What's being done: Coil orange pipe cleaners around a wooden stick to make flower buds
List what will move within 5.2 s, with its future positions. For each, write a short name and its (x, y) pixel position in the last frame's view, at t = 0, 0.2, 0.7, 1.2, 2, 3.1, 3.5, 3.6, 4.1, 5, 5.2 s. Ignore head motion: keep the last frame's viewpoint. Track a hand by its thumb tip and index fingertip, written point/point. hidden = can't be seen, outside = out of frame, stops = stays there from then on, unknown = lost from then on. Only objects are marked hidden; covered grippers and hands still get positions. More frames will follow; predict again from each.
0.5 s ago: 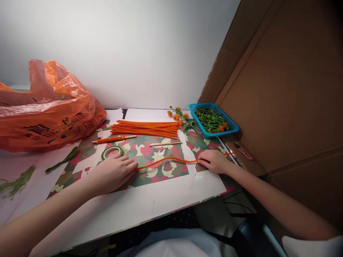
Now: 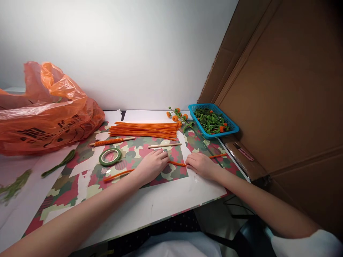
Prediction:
orange pipe cleaner: (174, 163) (173, 161) (174, 165) (176, 169) (196, 154) (195, 154) (192, 152) (192, 153) (193, 153) (196, 149) (197, 150)
wooden stick: (165, 146) (165, 146) (165, 146) (165, 146) (165, 146) (167, 137) (156, 131) (155, 131) (159, 128) (177, 176) (178, 180)
left hand: (168, 162)/(168, 164) (167, 159)/(168, 164) (166, 164)/(169, 171) (169, 170)/(166, 178) (148, 155)/(146, 160) (156, 147)/(155, 153) (155, 145)/(155, 145) (155, 145)/(155, 145) (152, 143)/(154, 144) (157, 163)/(159, 165) (158, 165)/(160, 167)
right hand: (186, 165)/(188, 167) (189, 161)/(188, 165) (188, 163)/(188, 167) (191, 166)/(190, 169) (206, 149)/(204, 148) (164, 147)/(164, 151) (164, 149)/(165, 154) (164, 149)/(165, 154) (163, 151)/(163, 155) (164, 150)/(165, 155) (165, 152)/(166, 156)

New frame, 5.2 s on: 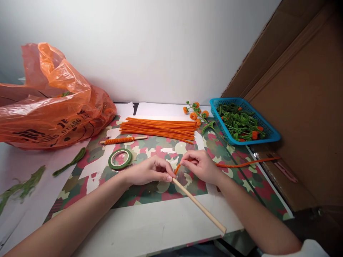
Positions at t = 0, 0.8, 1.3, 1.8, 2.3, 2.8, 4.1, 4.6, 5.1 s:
wooden stick: (197, 203) (175, 165) (189, 154) (191, 149) (194, 163) (194, 157) (198, 160) (202, 171) (200, 177)
left hand: (173, 179)/(175, 180) (173, 171)/(172, 171) (172, 159)/(175, 162) (170, 156)/(169, 156) (170, 160)/(168, 161) (172, 158)/(173, 161) (172, 160)/(175, 159) (176, 162)/(175, 160) (175, 164)/(173, 165)
right hand: (181, 161)/(182, 167) (180, 166)/(181, 173) (180, 164)/(180, 169) (176, 165)/(178, 171) (176, 167)/(174, 169) (174, 165)/(174, 163) (177, 162)/(176, 160) (182, 165)/(177, 166) (181, 169)/(175, 168)

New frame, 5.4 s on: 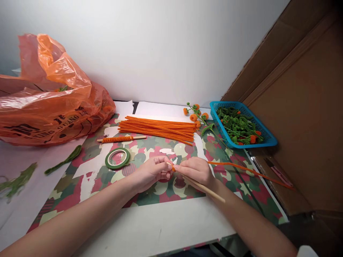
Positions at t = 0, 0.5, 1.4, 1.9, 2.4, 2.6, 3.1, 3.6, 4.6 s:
orange pipe cleaner: (227, 163) (227, 165) (231, 170) (232, 172) (231, 170) (231, 169) (231, 170) (232, 174) (231, 176)
wooden stick: (198, 185) (197, 189) (200, 157) (199, 158) (198, 156) (196, 151) (192, 149) (192, 150) (194, 155)
left hand: (173, 167)/(170, 169) (172, 168)/(167, 170) (172, 164)/(176, 161) (174, 163)/(177, 165) (177, 166)/(173, 173) (176, 164)/(174, 173) (174, 166)/(178, 159) (172, 165)/(175, 167) (171, 166)/(177, 158)
right hand: (182, 171)/(174, 170) (179, 173)/(173, 173) (180, 161)/(180, 162) (177, 164)/(175, 161) (176, 168)/(174, 166) (177, 166)/(173, 164) (179, 158)/(176, 159) (178, 161)/(176, 157) (176, 163)/(175, 161)

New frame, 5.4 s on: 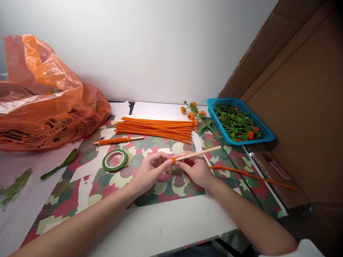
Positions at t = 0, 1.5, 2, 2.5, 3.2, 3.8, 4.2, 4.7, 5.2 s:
wooden stick: (195, 154) (193, 180) (186, 186) (184, 184) (178, 184) (180, 185) (172, 187) (175, 189) (178, 185)
left hand: (175, 161)/(173, 164) (171, 161)/(171, 160) (173, 166)/(173, 163) (172, 167)/(172, 160) (171, 165)/(173, 162) (171, 165)/(172, 162) (170, 166)/(174, 164) (171, 166)/(169, 173) (170, 165)/(171, 154)
right hand: (176, 162)/(172, 159) (174, 169)/(174, 165) (178, 164)/(177, 167) (179, 163)/(175, 163) (178, 161)/(176, 163) (179, 159)/(177, 163) (178, 160)/(176, 164) (177, 161)/(174, 166) (178, 161)/(176, 162)

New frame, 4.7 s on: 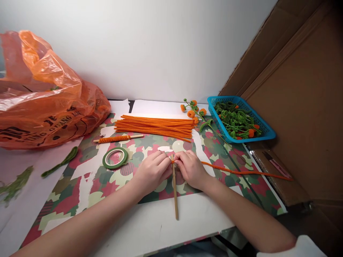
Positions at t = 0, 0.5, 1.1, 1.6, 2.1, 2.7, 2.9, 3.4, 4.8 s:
wooden stick: (175, 186) (178, 182) (175, 168) (176, 165) (188, 148) (195, 146) (196, 148) (198, 153) (195, 147)
left hand: (171, 163)/(169, 171) (170, 162)/(171, 152) (173, 169)/(173, 170) (173, 166)/(169, 170) (171, 159)/(165, 170) (173, 158)/(169, 169) (173, 159)/(167, 171) (174, 160)/(167, 172) (169, 161)/(172, 163)
right hand: (177, 159)/(174, 164) (178, 159)/(176, 160) (180, 162)/(177, 162) (183, 162)/(177, 163) (180, 162)/(180, 163) (174, 162)/(178, 156) (173, 165)/(172, 155) (174, 164)/(174, 160) (176, 160)/(173, 156)

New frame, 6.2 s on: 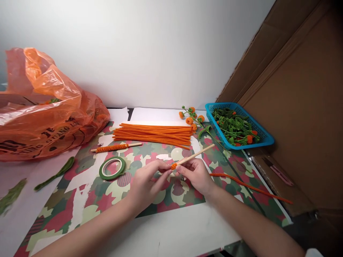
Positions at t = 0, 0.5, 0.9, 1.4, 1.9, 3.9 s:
orange pipe cleaner: (226, 176) (227, 177) (228, 177) (225, 177) (224, 176) (214, 176)
left hand: (170, 172)/(171, 172) (172, 168)/(165, 175) (175, 172)/(172, 171) (173, 169)/(171, 177) (174, 172)/(169, 174) unknown

